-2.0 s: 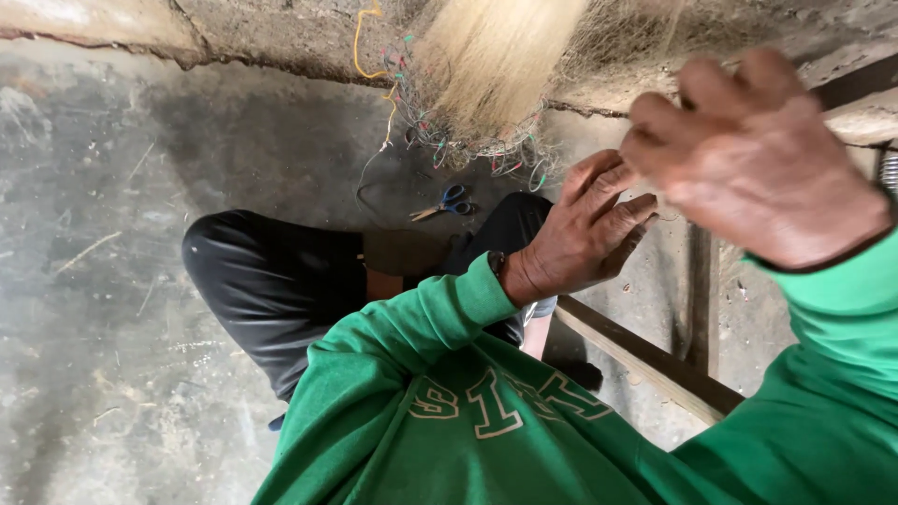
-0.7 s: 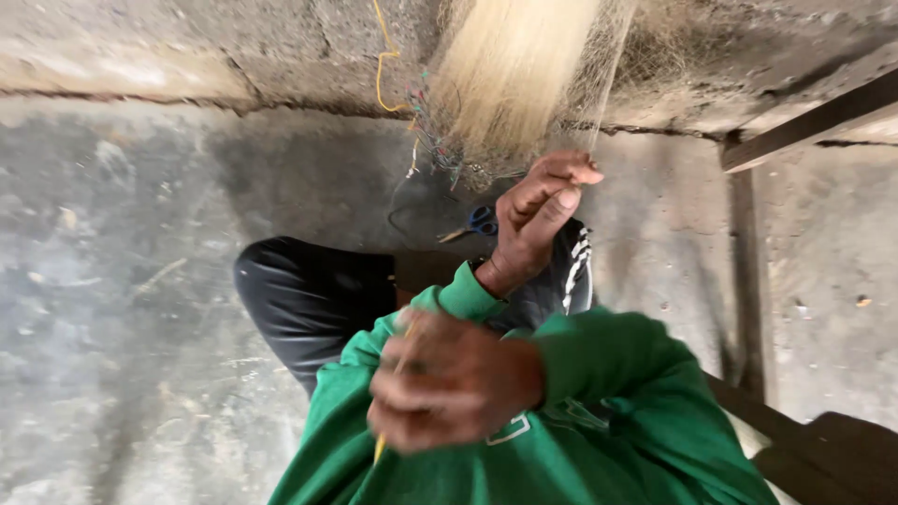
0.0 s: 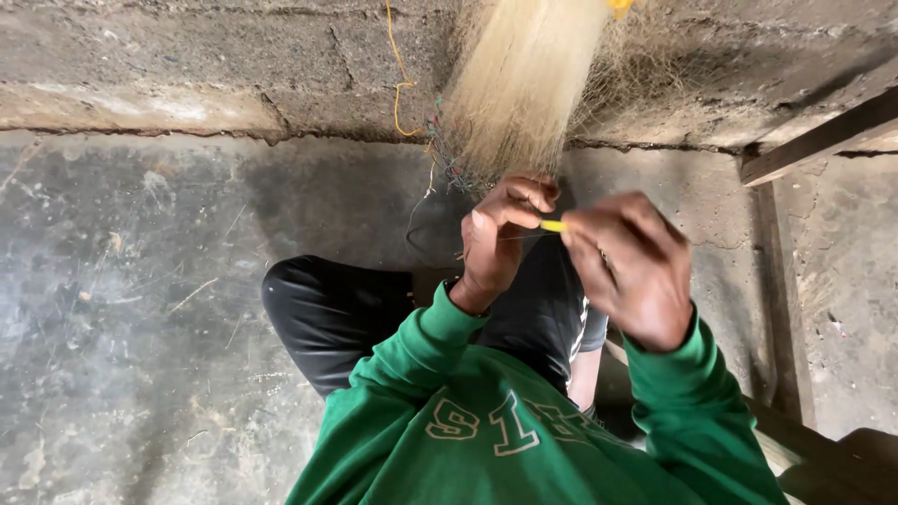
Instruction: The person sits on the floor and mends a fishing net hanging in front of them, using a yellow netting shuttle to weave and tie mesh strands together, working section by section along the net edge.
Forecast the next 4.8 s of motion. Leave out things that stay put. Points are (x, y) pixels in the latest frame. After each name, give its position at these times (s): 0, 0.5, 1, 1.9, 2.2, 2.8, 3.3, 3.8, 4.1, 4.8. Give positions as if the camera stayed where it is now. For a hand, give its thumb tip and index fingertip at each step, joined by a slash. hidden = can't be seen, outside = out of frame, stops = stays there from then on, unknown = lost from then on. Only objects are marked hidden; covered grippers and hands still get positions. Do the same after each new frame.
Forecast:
yellow netting shuttle: (558, 227) (510, 252) (456, 283) (399, 463) (395, 458) (398, 463) (415, 472) (412, 457) (418, 450) (435, 444)
pale nylon fishing net: (519, 91) (529, 89) (548, 86) (555, 87) (552, 88) (544, 85) (545, 79) (540, 69) stops
left hand: (470, 213)/(540, 229) (491, 205)/(554, 217) (487, 204)/(549, 211) (485, 187)/(554, 205) (528, 204)/(541, 198) (545, 181)/(545, 169) (517, 178)/(524, 175) (526, 171)/(517, 159) (534, 181)/(517, 166) (543, 177)/(533, 166)
right hand: (566, 244)/(552, 234) (522, 240)/(505, 229) (478, 274)/(469, 270) (419, 442)/(383, 456) (402, 447)/(378, 453) (414, 446)/(378, 451) (422, 460)/(396, 464) (413, 452)/(395, 454) (421, 446)/(401, 446) (432, 444)/(415, 440)

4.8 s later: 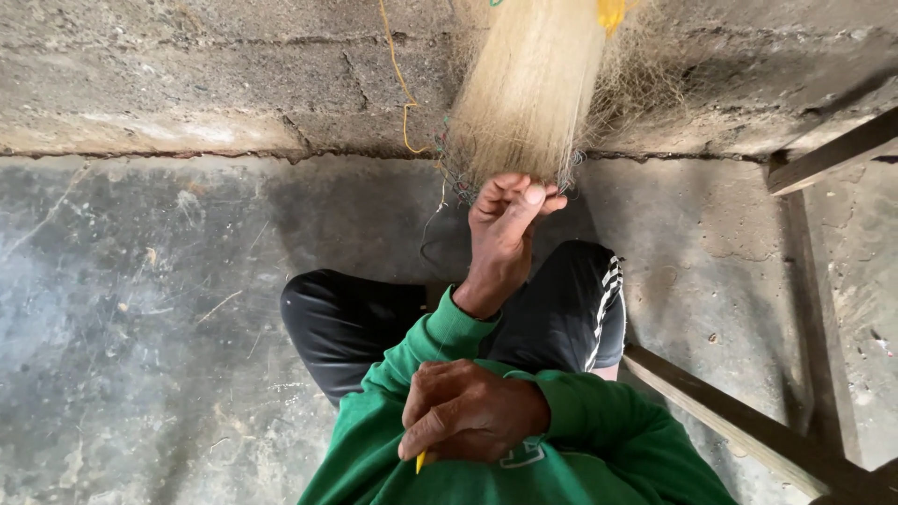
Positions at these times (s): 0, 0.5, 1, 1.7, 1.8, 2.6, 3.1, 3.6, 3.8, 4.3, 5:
yellow netting shuttle: (421, 457) (412, 456) (473, 439) (468, 490) (480, 454) (556, 227) (545, 217) (538, 199) (617, 231) (658, 194) (574, 369)
pale nylon fishing net: (526, 93) (521, 88) (520, 83) (527, 95) (529, 97) (530, 99) (532, 99) (530, 99) (529, 97) (528, 100) (540, 104)
left hand: (538, 194)/(528, 183) (532, 164)/(538, 169) (537, 187)/(525, 190) (526, 227)/(502, 219) (531, 231)/(510, 213) (498, 209)/(515, 218) (508, 208)/(525, 215) (523, 197)/(535, 207) (534, 192)/(547, 205) (525, 192)/(528, 192) (536, 231)/(553, 218)
right hand: (419, 458)/(401, 453) (414, 457)/(394, 451) (467, 443)/(444, 439) (468, 492)/(444, 493) (462, 504)/outside (574, 227)/(560, 223) (559, 221)/(548, 214) (548, 198)/(533, 191) (642, 232)/(615, 217) (650, 204)/(661, 184) (569, 351)/(541, 349)

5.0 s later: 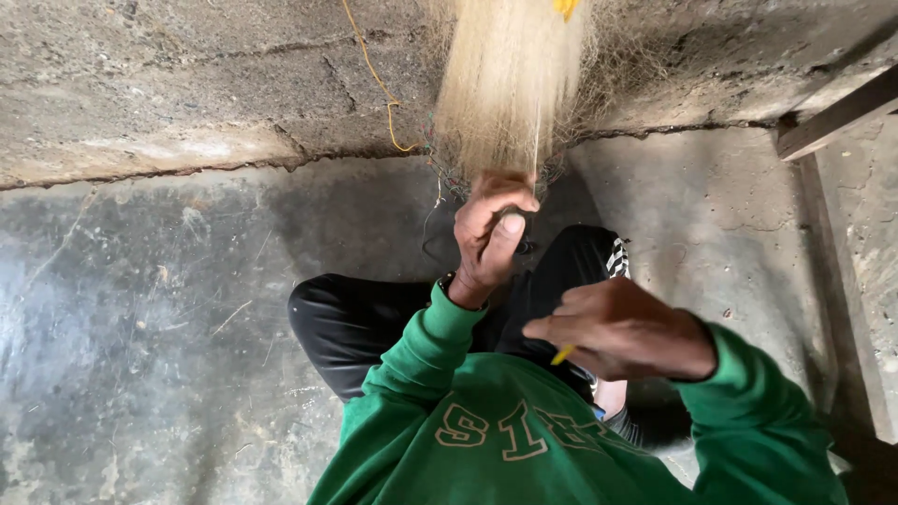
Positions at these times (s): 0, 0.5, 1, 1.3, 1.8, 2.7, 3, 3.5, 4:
yellow netting shuttle: (564, 353) (543, 366) (580, 353) (577, 353) (558, 258) (541, 260) (541, 260) (522, 279) (519, 306)
pale nylon fishing net: (507, 87) (508, 83) (505, 98) (505, 98) (505, 106) (502, 113) (500, 119) (501, 122) (507, 117)
left hand: (513, 217)/(532, 203) (511, 212)/(500, 194) (475, 223)/(466, 203) (500, 230)/(499, 209) (452, 260)/(452, 247) (464, 257)/(474, 257) (429, 252)/(445, 260) (406, 233)/(415, 240) (499, 268)/(513, 277)
right hand: (558, 335)/(530, 335) (529, 344)/(502, 336) (543, 360)/(522, 355) (541, 358)/(521, 353) (517, 261)/(510, 235) (495, 263)/(493, 227) (491, 260)/(492, 253) (482, 290)/(481, 290) (478, 302)/(480, 301)

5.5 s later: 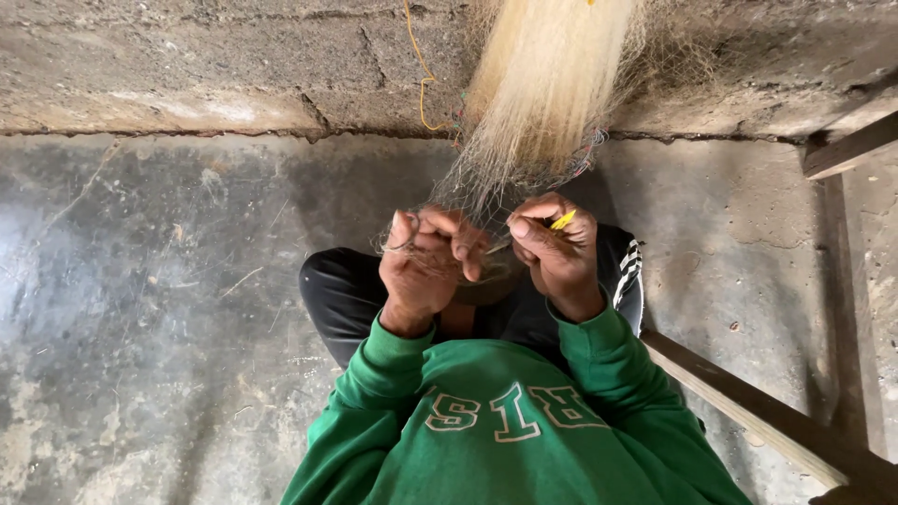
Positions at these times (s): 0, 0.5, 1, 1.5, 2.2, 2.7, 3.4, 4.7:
yellow netting shuttle: (563, 220) (559, 227) (548, 233) (545, 236) (545, 227) (546, 219) (558, 212) (512, 331)
pale nylon fishing net: (546, 98) (544, 88) (548, 83) (549, 83) (546, 82) (533, 79) (534, 76) (522, 81)
left hand: (394, 216)/(455, 225) (405, 220)/(432, 212) (412, 251)/(426, 221) (445, 245)/(491, 217) (416, 211)/(431, 220) (430, 219)/(444, 227) (430, 215)/(445, 223) (413, 213)/(427, 223)
right hand: (514, 226)/(514, 222) (512, 230)/(514, 227) (504, 234)/(505, 232) (496, 235)/(499, 233) (496, 228)/(496, 229) (497, 220)/(495, 218) (505, 211)/(508, 208) (474, 324)/(471, 299)

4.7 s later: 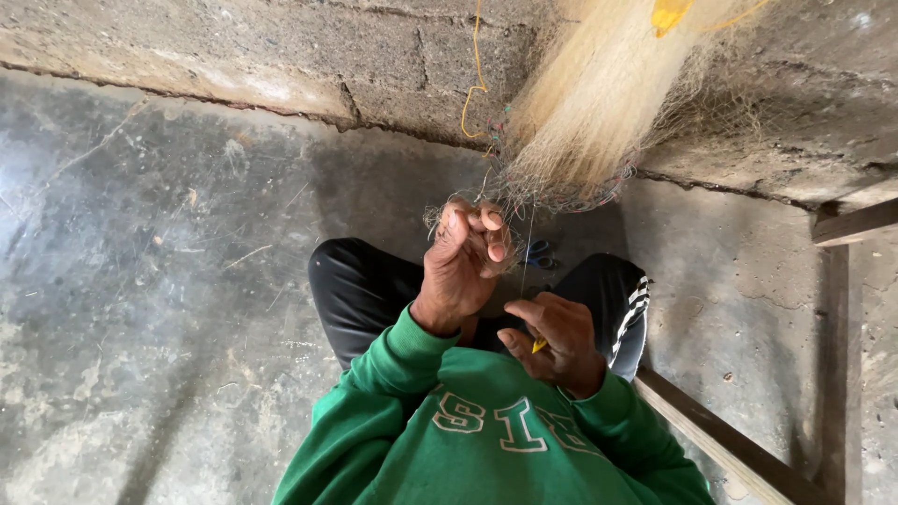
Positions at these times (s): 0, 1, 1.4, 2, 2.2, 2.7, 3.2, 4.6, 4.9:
yellow netting shuttle: (539, 344) (531, 345) (530, 344) (548, 333) (567, 320) (571, 256) (524, 228) (550, 233) (532, 249)
left hand: (460, 213)/(472, 224) (442, 200)/(454, 212) (443, 202)/(454, 211) (441, 205)/(453, 219) (438, 210)/(452, 221) (434, 217)/(447, 228) (444, 216)/(457, 227) (475, 230)/(487, 239) (454, 223)/(470, 234)
right hand: (502, 330)/(502, 306) (491, 334)/(492, 303) (489, 335)/(488, 304) (509, 327)/(511, 294) (525, 316)/(529, 282) (570, 262)/(560, 236) (527, 224)/(531, 226) (523, 243)/(522, 242) (511, 242)/(515, 244)

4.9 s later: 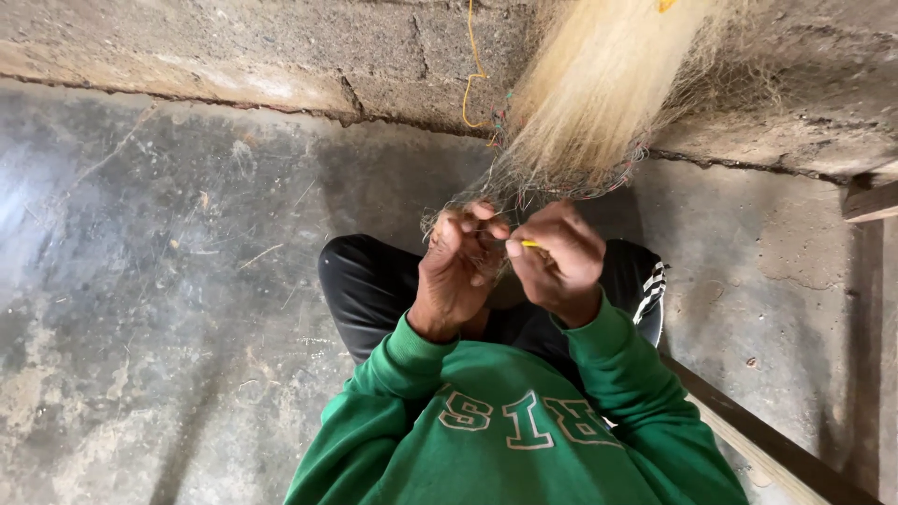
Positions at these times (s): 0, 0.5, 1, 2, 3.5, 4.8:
yellow netting shuttle: (532, 244) (531, 243) (693, 276) (653, 262) (554, 228) (794, 347)
left hand: (452, 220)/(468, 230) (444, 215)/(461, 224) (433, 222)/(445, 230) (469, 252)/(463, 232) (556, 290)/(512, 240) (529, 240)/(517, 232)
right hand: (509, 238)/(514, 240) (507, 242)/(511, 218) (721, 285)/(691, 275) (648, 274)/(646, 254) (540, 261)/(559, 213) (754, 332)/(746, 327)

